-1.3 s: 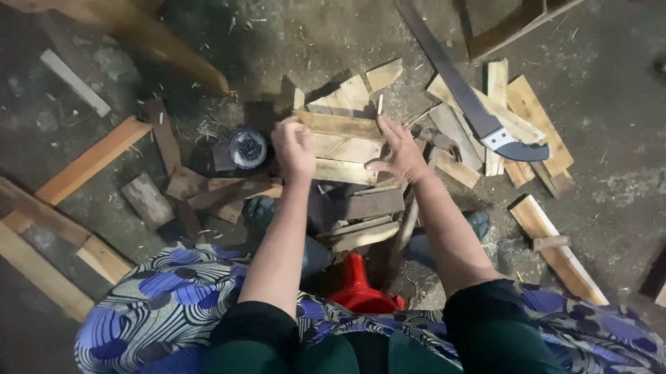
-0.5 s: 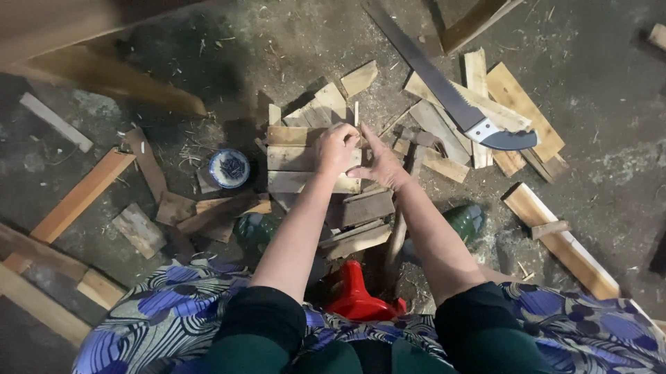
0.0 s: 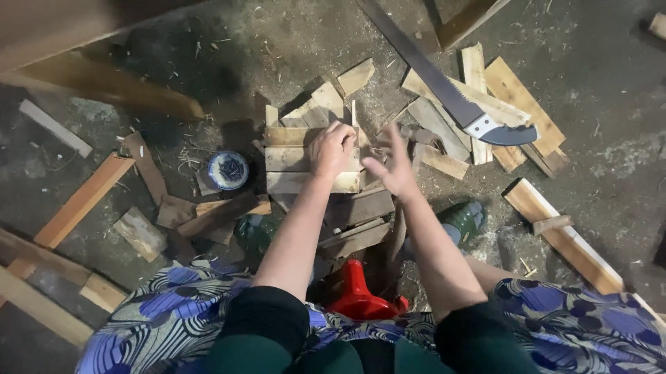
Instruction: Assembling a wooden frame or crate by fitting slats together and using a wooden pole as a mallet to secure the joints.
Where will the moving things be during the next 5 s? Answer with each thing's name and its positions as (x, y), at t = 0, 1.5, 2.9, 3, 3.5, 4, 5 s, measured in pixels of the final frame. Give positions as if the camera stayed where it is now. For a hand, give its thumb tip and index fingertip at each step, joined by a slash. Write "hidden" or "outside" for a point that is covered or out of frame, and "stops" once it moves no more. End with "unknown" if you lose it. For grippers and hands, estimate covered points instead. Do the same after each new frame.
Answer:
long-handled hammer: (401, 213) (401, 213) (401, 213) (401, 213) (401, 213) (404, 189) (400, 169)
right hand: (359, 156)/(389, 119) (353, 152)/(357, 132) (347, 116)/(354, 114) (352, 117)/(355, 111) (354, 115)/(353, 116) (401, 180)/(417, 178) (390, 192)/(408, 180)

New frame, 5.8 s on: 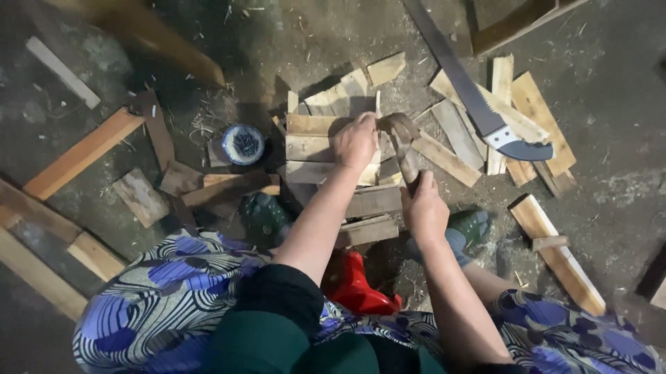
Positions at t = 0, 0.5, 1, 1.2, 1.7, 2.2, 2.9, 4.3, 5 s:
long-handled hammer: (409, 166) (404, 172) (395, 176) (398, 168) (396, 152) (398, 152) (407, 147) (402, 163) (401, 166)
left hand: (375, 132)/(373, 129) (364, 136)/(359, 112) stops
right hand: (402, 191)/(420, 178) (399, 192)/(419, 181) (400, 193)/(418, 185) (404, 186)/(426, 176) (404, 176)/(425, 159) (411, 179)/(427, 161) (416, 174)/(431, 156) (403, 184)/(421, 172) (401, 188)/(415, 182)

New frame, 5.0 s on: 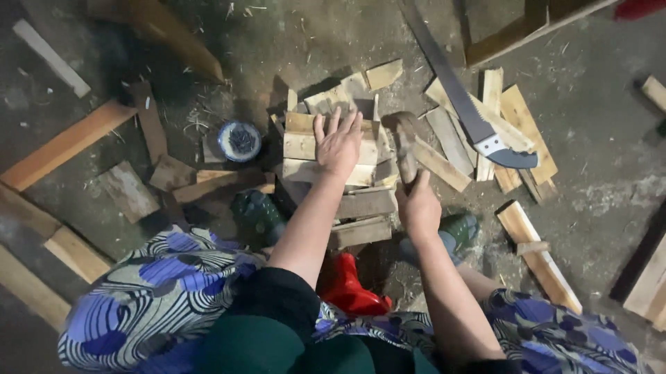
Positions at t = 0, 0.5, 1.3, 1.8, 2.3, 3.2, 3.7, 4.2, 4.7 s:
wooden slat frame: (325, 149) (322, 146) (344, 153) (332, 154) (356, 137) (341, 166) (373, 175) (394, 229) (404, 243)
long-handled hammer: (407, 164) (417, 168) (414, 197) (400, 252) (400, 252) (400, 252) (400, 252) (400, 252) hidden
short wooden end board: (376, 108) (376, 108) (376, 108) (386, 111) (423, 143) (416, 138) (443, 141) (412, 152) (422, 155)
left hand: (362, 133)/(360, 114) (361, 130)/(359, 111) (322, 114)/(301, 90) (280, 106)/(281, 115) (252, 96)/(281, 132) (253, 85)/(288, 109) (339, 135)/(336, 145) (400, 200)/(384, 189) (411, 194)/(379, 187)
right hand: (401, 188)/(415, 183) (404, 192)/(423, 184) (406, 203)/(412, 202) (365, 154)/(377, 142) (405, 168)/(406, 163) (395, 166)/(396, 160) (424, 160)/(423, 156) (419, 178)/(414, 174) (420, 172)/(418, 168)

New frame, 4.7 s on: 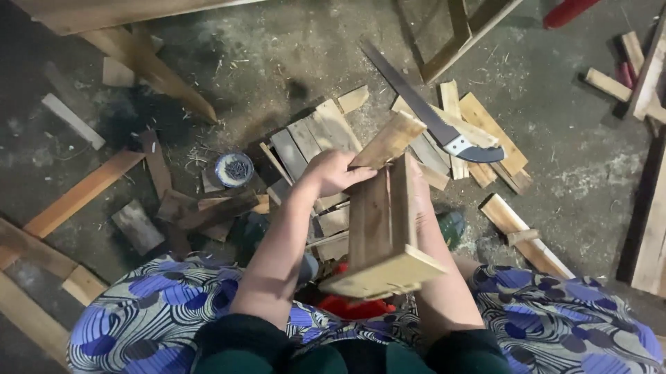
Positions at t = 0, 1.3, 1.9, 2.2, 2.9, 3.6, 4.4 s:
wooden slat frame: (381, 216) (375, 232) (375, 224) (378, 232) (396, 230) (394, 257) (369, 293)
short wooden end board: (387, 143) (384, 133) (392, 132) (410, 140) (416, 146) (417, 178) (395, 209)
left hand: (379, 172)/(355, 175) (390, 161)/(364, 142) (392, 157)/(374, 136) (395, 158)/(376, 146) (394, 160)/(380, 157) (391, 187)/(379, 176) (366, 235)/(375, 208)
right hand: (389, 159)/(387, 157) (403, 166)/(396, 158) (430, 157)/(411, 146) (386, 167)/(386, 160) (393, 161)/(405, 170) (392, 191)/(390, 177) (479, 275)/(501, 207)

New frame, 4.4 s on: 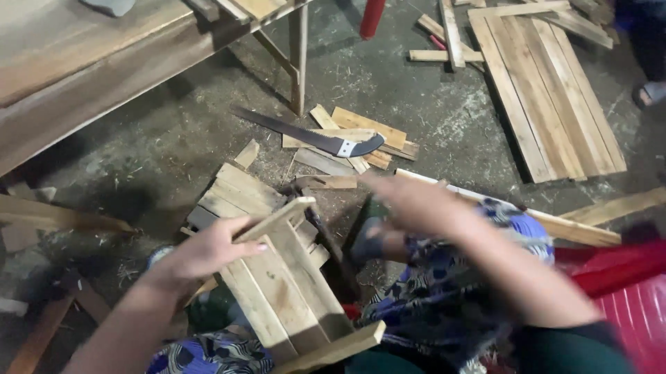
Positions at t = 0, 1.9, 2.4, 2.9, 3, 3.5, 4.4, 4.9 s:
wooden slat frame: (286, 296) hidden hidden (290, 244) (281, 241) (261, 193) (222, 300) (215, 323)
red-handled pliers: (437, 43) (435, 46) (469, 5) outside outside hidden hidden hidden
short wooden end board: (276, 220) hidden hidden (253, 233) (236, 229) (177, 141) (172, 226) (189, 239)
right hand: (362, 234)/(354, 177) (430, 69)/(432, 69) (518, 42)/(523, 31) (452, 75)/(447, 59) (455, 44)/(450, 26) (385, 143)/(385, 142) (219, 223)/(213, 202) (181, 269)/(185, 254)

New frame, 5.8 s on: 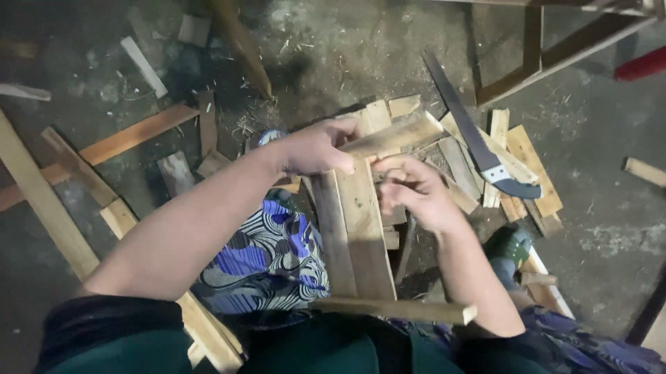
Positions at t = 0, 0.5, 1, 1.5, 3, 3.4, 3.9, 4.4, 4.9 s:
wooden slat frame: (354, 234) (372, 177) (394, 152) (370, 130) (391, 154) stops
long-handled hammer: hidden (406, 244) (406, 244) (406, 244) (406, 244) (406, 244) (412, 223) (485, 158) (491, 200)
short wooden end board: (381, 140) (327, 101) (339, 113) (312, 99) (383, 84) (415, 52) (402, 81) (382, 65) (372, 48)
left hand: (349, 169)/(361, 150) (340, 106)/(339, 85) (338, 114)/(328, 73) (314, 122)/(306, 92) (397, 55)/(394, 66) (448, 50)/(431, 68) (442, 43)/(426, 34) (405, 18)/(402, 55) outside/(397, 17)
right hand: (383, 186)/(377, 162) (400, 194)/(401, 184) (394, 137)/(396, 131) (365, 162)/(352, 136) (404, 140)/(400, 146) (451, 142)/(441, 130) (417, 228)/(401, 210) (466, 170)/(455, 166) (469, 170)/(481, 180)

